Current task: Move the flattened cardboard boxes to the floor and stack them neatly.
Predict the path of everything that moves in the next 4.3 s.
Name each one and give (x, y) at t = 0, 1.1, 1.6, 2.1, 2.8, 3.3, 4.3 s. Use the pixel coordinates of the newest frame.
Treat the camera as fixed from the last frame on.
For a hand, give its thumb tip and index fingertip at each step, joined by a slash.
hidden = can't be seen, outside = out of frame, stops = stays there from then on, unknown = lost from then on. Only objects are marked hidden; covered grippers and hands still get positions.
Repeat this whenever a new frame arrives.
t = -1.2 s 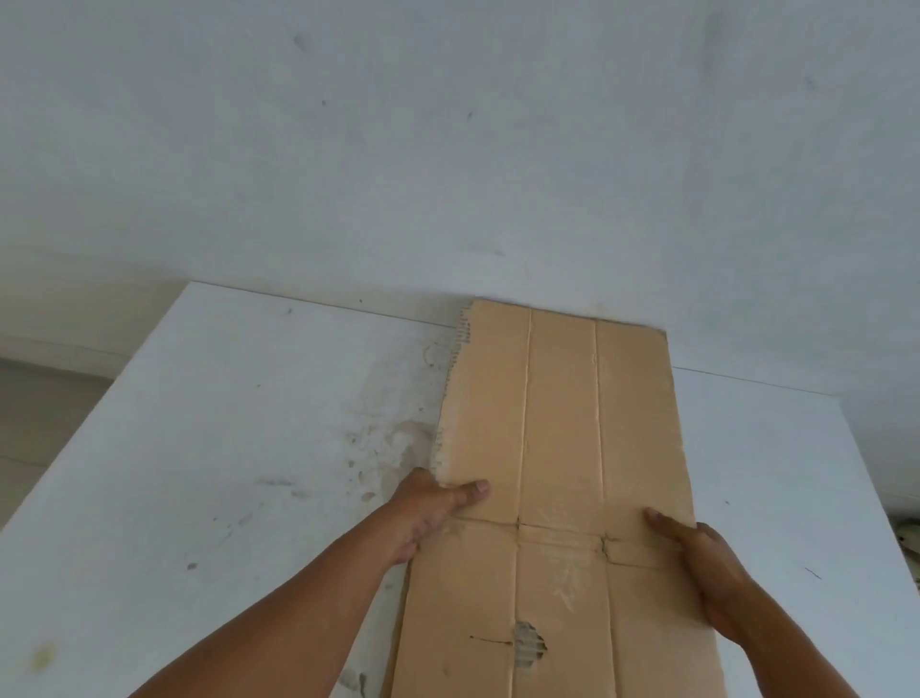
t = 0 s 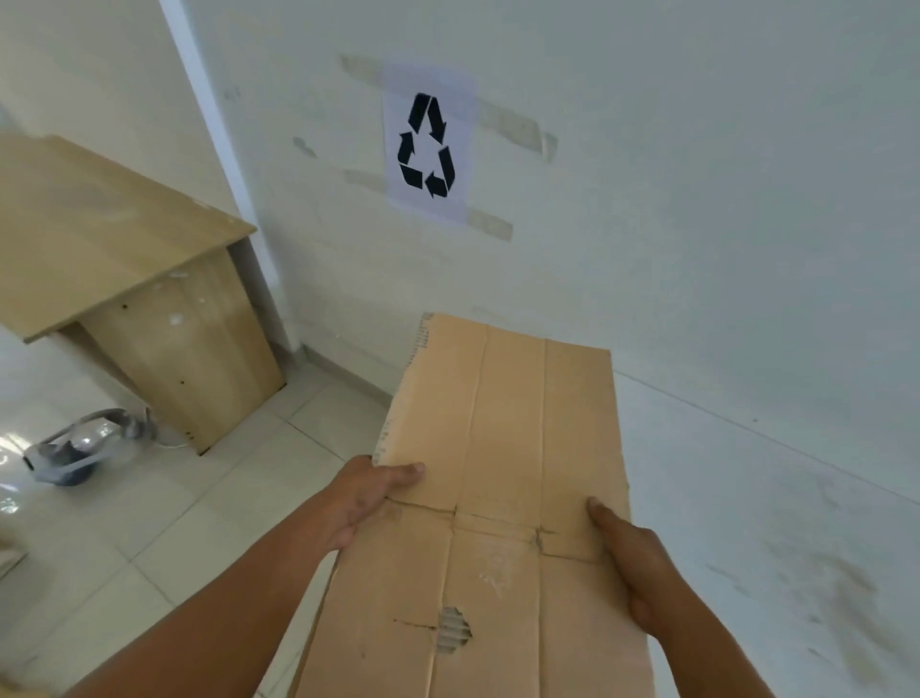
stack of flattened brown cardboard boxes: (496, 527) (333, 407) (353, 477) (377, 486) (374, 486) stops
left hand: (426, 472)/(413, 474) (311, 366)/(311, 367) (339, 448)/(333, 451) (362, 463)/(359, 461) (366, 467)/(367, 441) (361, 495)/(374, 464) (318, 539)/(347, 498)
right hand: (586, 502)/(587, 524) (390, 408)/(397, 427) (396, 483)/(397, 495) (412, 491)/(414, 500) (397, 485)/(421, 478) (373, 492)/(396, 477) (345, 543)/(385, 525)

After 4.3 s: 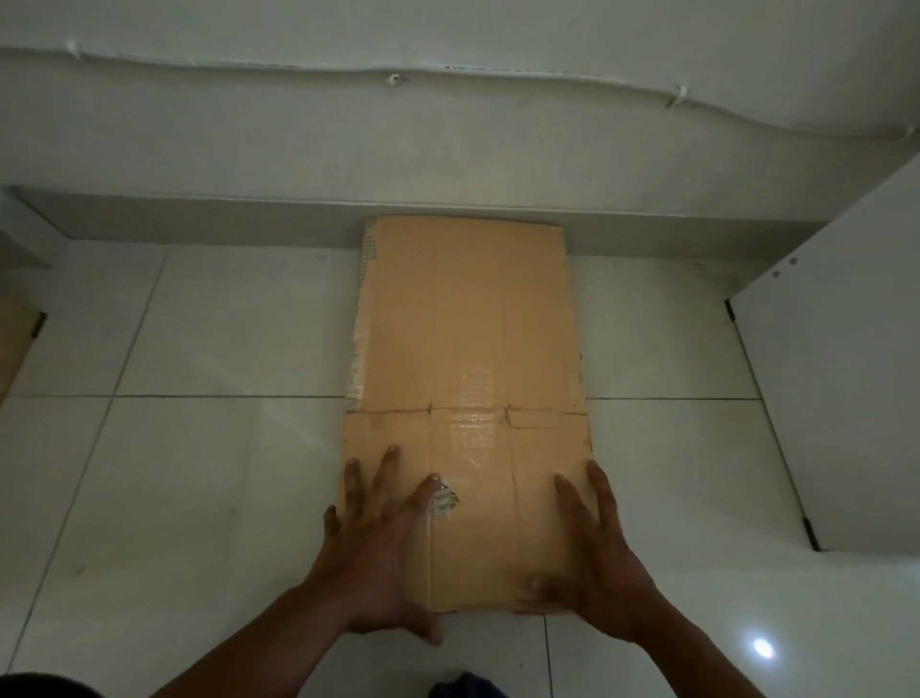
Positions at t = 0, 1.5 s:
left hand: (444, 620)/(431, 472) (407, 372)/(366, 370)
right hand: (528, 583)/(572, 471) (531, 364)/(559, 359)

